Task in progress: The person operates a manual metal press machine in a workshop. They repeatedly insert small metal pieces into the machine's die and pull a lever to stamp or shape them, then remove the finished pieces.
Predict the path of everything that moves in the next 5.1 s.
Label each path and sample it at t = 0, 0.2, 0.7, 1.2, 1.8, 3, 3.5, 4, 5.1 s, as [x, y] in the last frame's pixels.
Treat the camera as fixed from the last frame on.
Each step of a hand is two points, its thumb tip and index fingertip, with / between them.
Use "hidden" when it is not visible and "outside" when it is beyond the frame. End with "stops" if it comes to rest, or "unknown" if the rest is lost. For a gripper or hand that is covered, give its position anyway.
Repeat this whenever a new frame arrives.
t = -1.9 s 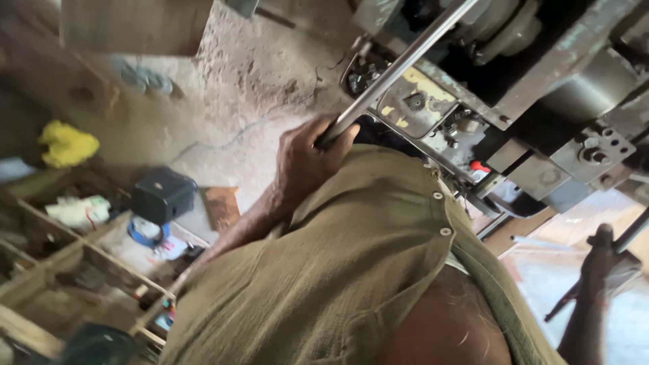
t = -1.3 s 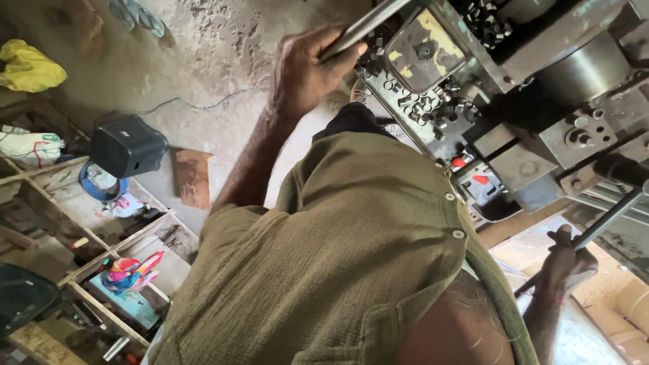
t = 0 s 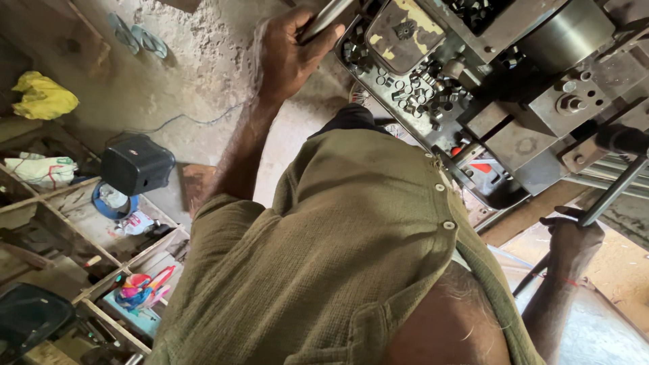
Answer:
long shiny steel lever: [330, 14] [335, 11] [339, 8] [351, 8] [346, 5] [353, 3] [350, 7] [351, 4] [253, 11]
dark metal lever: [602, 205] [607, 208] [605, 210] [613, 214] [610, 208] [597, 213] [600, 216] [596, 214] [585, 125]
left hand: [339, 26]/[327, 32] [340, 28]/[323, 38] [342, 25]/[323, 37] [343, 28]/[331, 32] [344, 26]/[330, 36] [344, 28]/[330, 44] [342, 31]/[329, 39] [340, 28]/[328, 33] [253, 62]/[240, 68]
right hand: [568, 217]/[560, 210] [571, 221]/[559, 210] [558, 212]/[557, 214] [563, 216]/[560, 220] [565, 208]/[561, 213] [558, 211]/[555, 217] [559, 214]/[554, 218] [557, 212]/[552, 217] [550, 142]/[547, 146]

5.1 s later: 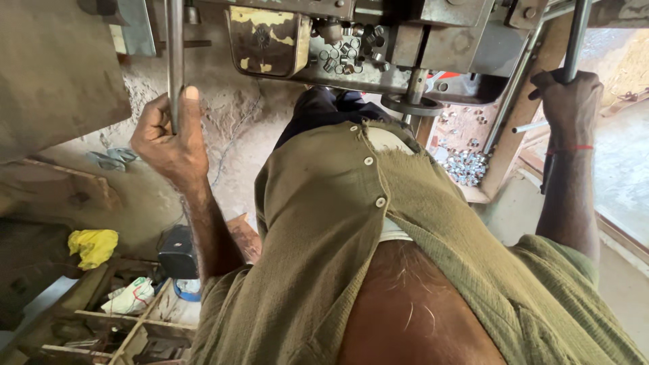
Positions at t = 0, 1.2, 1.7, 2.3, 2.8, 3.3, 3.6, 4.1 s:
long shiny steel lever: [174, 46] hidden hidden outside outside outside outside outside
dark metal lever: [576, 46] hidden hidden hidden [572, 152] [611, 153] outside outside
black handwheel: [412, 104] [412, 104] [412, 104] [412, 104] [412, 104] [412, 104] [412, 104] [449, 158]

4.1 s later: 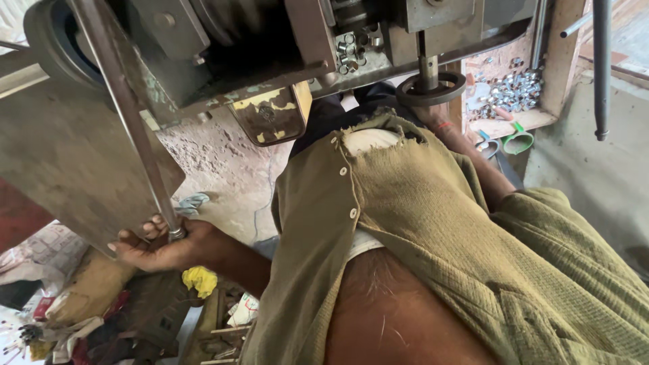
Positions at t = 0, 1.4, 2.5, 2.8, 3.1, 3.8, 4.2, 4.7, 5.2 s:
long shiny steel lever: [124, 106] [110, 60] [107, 57] stops
black handwheel: [431, 88] [448, 91] [455, 79] [454, 79] [454, 78] [455, 81] [452, 83] [454, 84] [449, 88]
left hand: [114, 253]/[120, 236] [80, 232]/[96, 221] [78, 228]/[96, 217] [78, 231]/[97, 221] [77, 227]/[96, 218] [79, 226]/[96, 218] [79, 227]/[97, 219] [78, 227]/[97, 218] [76, 226]/[91, 218]
right hand: [399, 93]/[406, 91] [410, 118]/[407, 109] [454, 102]/[425, 109] [472, 103]/[443, 102] [479, 100]/[444, 105] [498, 105]/[462, 123] [503, 102]/[473, 124] [508, 101]/[472, 121] [437, 98]/[438, 98]

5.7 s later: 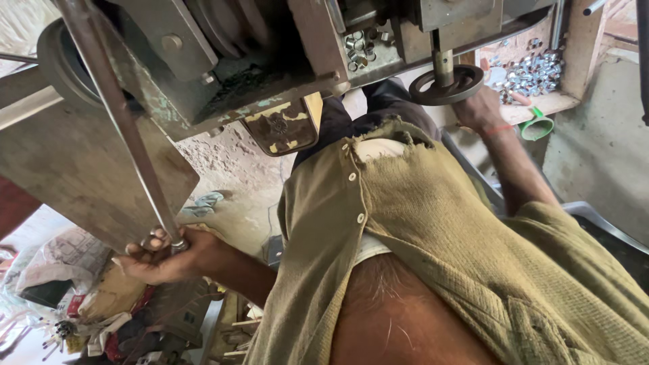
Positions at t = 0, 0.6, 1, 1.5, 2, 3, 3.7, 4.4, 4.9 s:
left hand: [117, 265]/[129, 247] [118, 273]/[126, 253] [116, 270]/[126, 256] [120, 271]/[122, 253] [159, 244]/[122, 257] [115, 264]/[128, 251] [109, 263]/[123, 251] [137, 257]/[145, 247] [117, 269]/[129, 254]
right hand: [451, 90]/[451, 83] [411, 95]/[424, 92] [438, 85]/[438, 81] [481, 82]/[450, 105] [503, 78]/[474, 103] [513, 73]/[473, 99] [433, 87]/[434, 88] [447, 87]/[449, 78] [463, 84]/[459, 76]

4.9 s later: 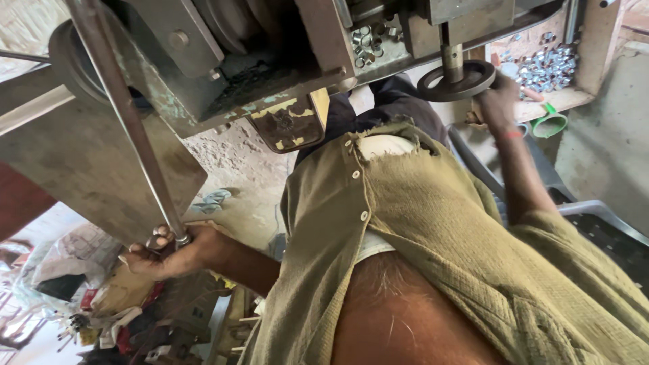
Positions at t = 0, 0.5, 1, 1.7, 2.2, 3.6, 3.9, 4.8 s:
right hand: [472, 81]/[468, 74] [492, 80]/[463, 94] [520, 76]/[477, 91] [430, 102]/[430, 103] [421, 112]/[427, 111] [503, 75]/[471, 69] [516, 74]/[475, 79] [433, 91]/[435, 83]

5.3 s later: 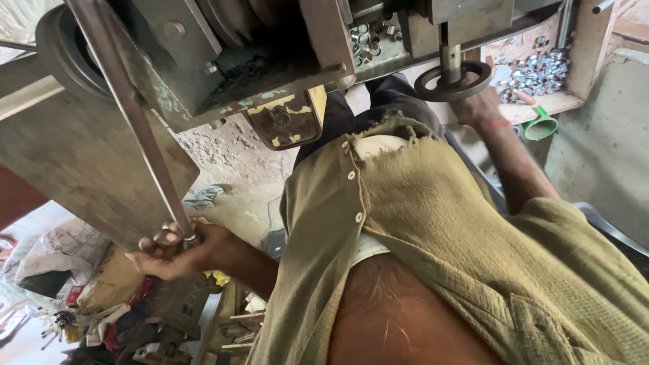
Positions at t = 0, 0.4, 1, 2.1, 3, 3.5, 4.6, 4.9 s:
left hand: [134, 261]/[143, 241] [115, 260]/[127, 245] [117, 259]/[129, 245] [117, 258]/[132, 246] [140, 256]/[144, 237] [117, 260]/[129, 245] stops
right hand: [446, 87]/[447, 77] [450, 109]/[446, 102] [501, 70]/[465, 83] [515, 73]/[481, 89] [453, 86]/[454, 83] [473, 95]/[467, 86] [521, 70]/[489, 59] [524, 68]/[481, 72]

